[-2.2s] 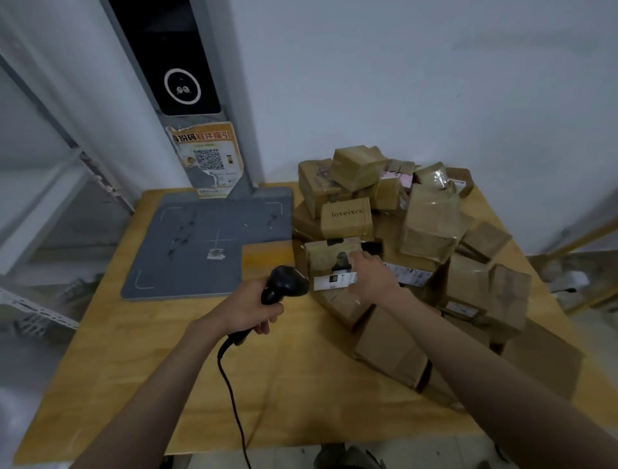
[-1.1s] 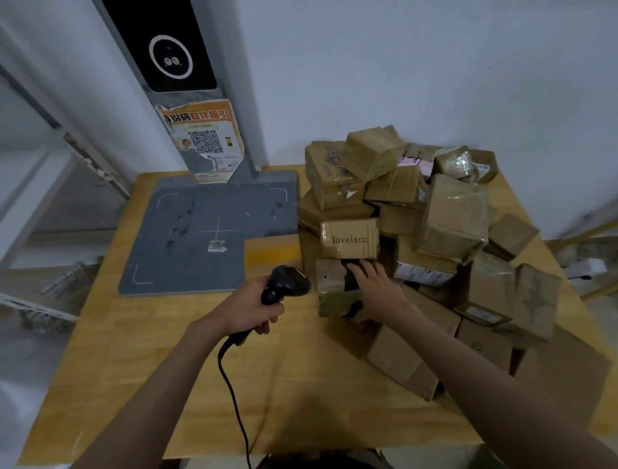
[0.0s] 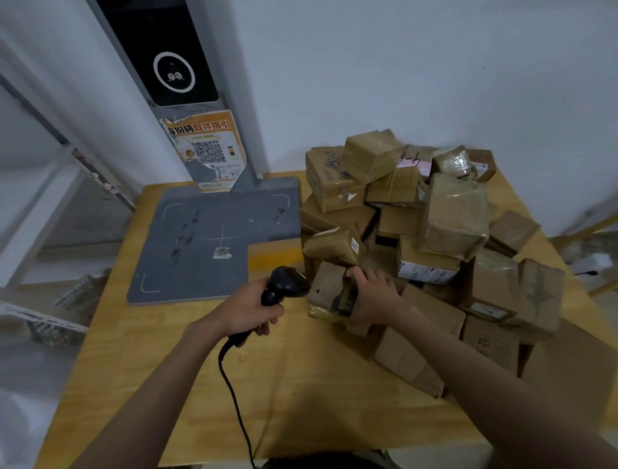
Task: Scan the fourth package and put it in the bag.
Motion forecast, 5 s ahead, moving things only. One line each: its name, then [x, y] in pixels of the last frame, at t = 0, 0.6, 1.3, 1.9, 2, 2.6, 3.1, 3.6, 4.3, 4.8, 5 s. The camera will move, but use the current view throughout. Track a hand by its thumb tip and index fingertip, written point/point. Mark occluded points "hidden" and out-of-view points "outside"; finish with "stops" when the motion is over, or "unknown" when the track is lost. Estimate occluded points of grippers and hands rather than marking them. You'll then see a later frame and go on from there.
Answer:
black handheld barcode scanner: [283, 286] [255, 317] [244, 330] [250, 326] [253, 322] [260, 309] [248, 313] [244, 323] [454, 444] outside outside
small box with black tape: [333, 292] [302, 350] [293, 342] [298, 327] [295, 324] [295, 313] [287, 315] [284, 327] outside outside outside
left hand: [280, 309]/[284, 298] [250, 340]/[256, 326] [239, 355]/[245, 338] [239, 354]/[250, 320] [239, 350]/[256, 317] [244, 332]/[251, 317] [229, 336]/[237, 321] [224, 346]/[230, 333] [427, 458]/[432, 455] outside outside
right hand: [344, 320]/[347, 275] [311, 350]/[316, 338] [309, 341]/[309, 316] [312, 363]/[322, 304] [312, 356]/[318, 295] [318, 333]/[305, 268] [309, 334]/[297, 270] [305, 347]/[298, 278] outside/[478, 431] outside outside

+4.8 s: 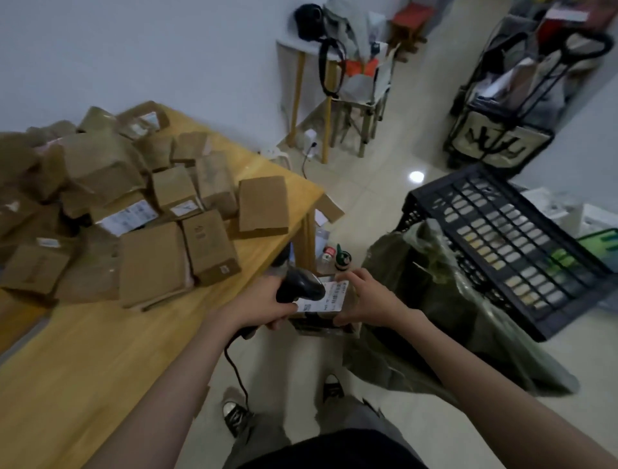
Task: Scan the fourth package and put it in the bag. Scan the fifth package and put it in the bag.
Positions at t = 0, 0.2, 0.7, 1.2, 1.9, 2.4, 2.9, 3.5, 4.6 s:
black handheld barcode scanner: [298, 286] [341, 284] [381, 278] [335, 248] [143, 289] [15, 294] outside outside outside
small box with black tape: [323, 306] [369, 306] hidden hidden hidden hidden hidden hidden hidden
small loveixcc cardboard box: [37, 265] [37, 265] [37, 265] [37, 265] [37, 265] [37, 265] [37, 265] [45, 262] [76, 270]
left hand: [294, 305]/[290, 302] [335, 301]/[337, 294] [372, 295]/[376, 289] [334, 265]/[335, 258] [155, 310]/[149, 313] [33, 313]/[24, 316] outside outside [3, 302]/outside
right hand: [334, 321]/[334, 276] [376, 325]/[379, 284] [428, 330]/[424, 310] [380, 265]/[376, 249] [228, 264]/[218, 244] [119, 266]/[111, 248] [38, 274]/[30, 250] [33, 259]/[21, 231] [80, 275]/[69, 251]

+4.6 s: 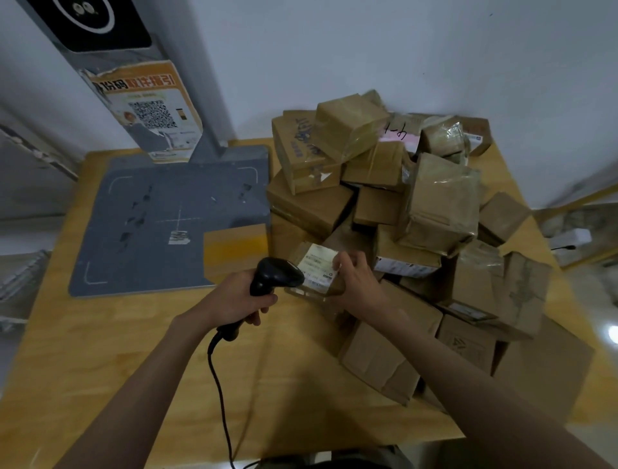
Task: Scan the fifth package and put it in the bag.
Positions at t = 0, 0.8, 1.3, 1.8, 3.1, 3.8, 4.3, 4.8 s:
black handheld barcode scanner: [275, 276] [293, 268] [298, 265] [296, 274] [282, 287] [471, 407] outside outside
small loveixcc cardboard box: [317, 270] [325, 269] [326, 271] [325, 272] [319, 270] [481, 398] outside outside
left hand: [274, 297]/[271, 293] [289, 290]/[286, 284] [293, 286]/[294, 270] [291, 293]/[294, 276] [273, 309]/[277, 287] [454, 429]/[454, 405] outside outside
right hand: [328, 299]/[336, 268] [325, 304]/[345, 258] [320, 308]/[347, 263] [319, 308]/[347, 262] [312, 311]/[341, 266] [475, 452]/[541, 400] outside outside

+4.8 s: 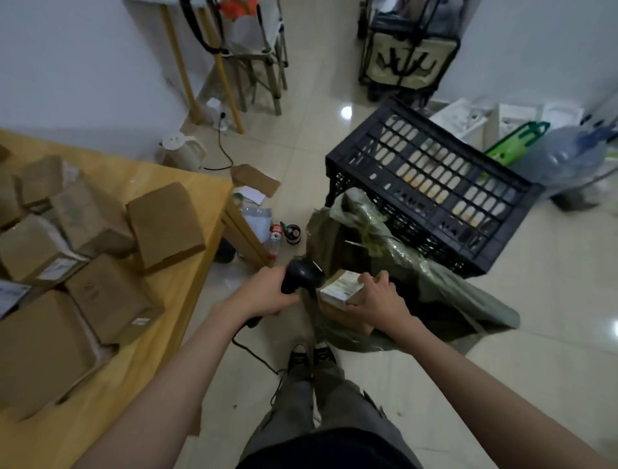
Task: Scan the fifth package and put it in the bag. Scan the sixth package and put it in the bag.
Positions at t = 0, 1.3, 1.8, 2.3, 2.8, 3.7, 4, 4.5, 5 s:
black handheld barcode scanner: [301, 276] outside outside outside outside outside outside outside outside
left hand: [296, 295]/[298, 285] outside outside outside outside outside outside outside outside
right hand: [345, 304]/[362, 278] outside outside outside outside outside outside outside outside

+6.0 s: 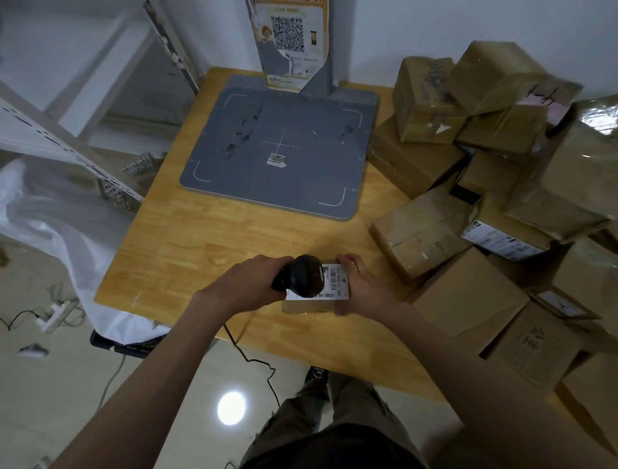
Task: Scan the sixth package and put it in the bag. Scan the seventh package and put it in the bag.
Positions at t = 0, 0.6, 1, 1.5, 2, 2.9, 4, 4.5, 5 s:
black handheld barcode scanner: [301, 277] [330, 245] [527, 365] outside outside outside [571, 299] outside [611, 143]
small box with orange tape: [321, 288] [355, 266] [530, 390] outside outside hidden hidden hidden hidden
larger box wrapped in clear tape: [567, 184] [567, 184] [567, 184] [567, 184] [567, 184] [567, 184] [567, 184] [563, 188] [545, 186]
left hand: [282, 287]/[294, 273] [322, 272]/[332, 255] [489, 381]/[497, 371] outside outside outside [534, 328]/[520, 321] outside [603, 169]/[599, 168]
right hand: [335, 315]/[340, 255] [356, 292]/[388, 228] [511, 406]/[603, 360] outside outside outside outside outside [608, 195]/[592, 206]

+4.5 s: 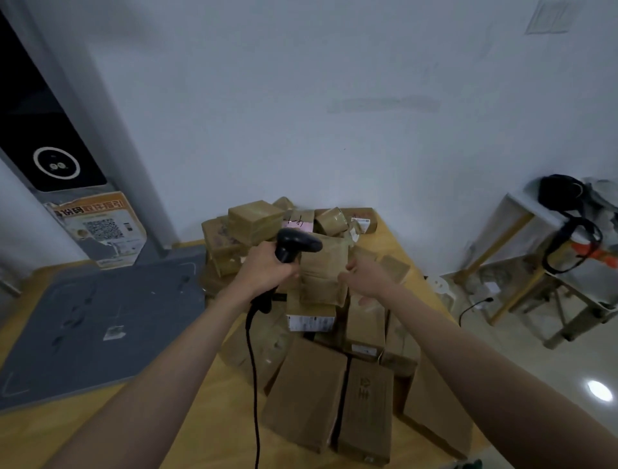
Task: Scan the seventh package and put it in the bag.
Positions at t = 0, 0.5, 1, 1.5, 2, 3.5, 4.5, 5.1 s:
black handheld barcode scanner: [295, 245] [312, 243] [250, 262] [160, 308] [153, 315] [192, 266] [194, 272] [386, 384]
larger box wrapped in clear tape: [323, 270] [323, 270] [288, 280] [237, 314] [237, 329] [247, 277] [249, 278] [410, 383]
left hand: [297, 266]/[295, 268] [317, 257]/[314, 258] [260, 280]/[258, 285] [178, 331]/[165, 333] [167, 335]/[162, 324] [187, 289]/[184, 265] [189, 298]/[190, 278] [370, 410]/[364, 404]
right hand: [339, 272]/[349, 263] [338, 267]/[338, 276] [299, 280]/[315, 269] [214, 381]/[255, 303] [221, 344]/[252, 320] [263, 270]/[270, 258] [263, 272]/[271, 254] [454, 410]/[455, 396]

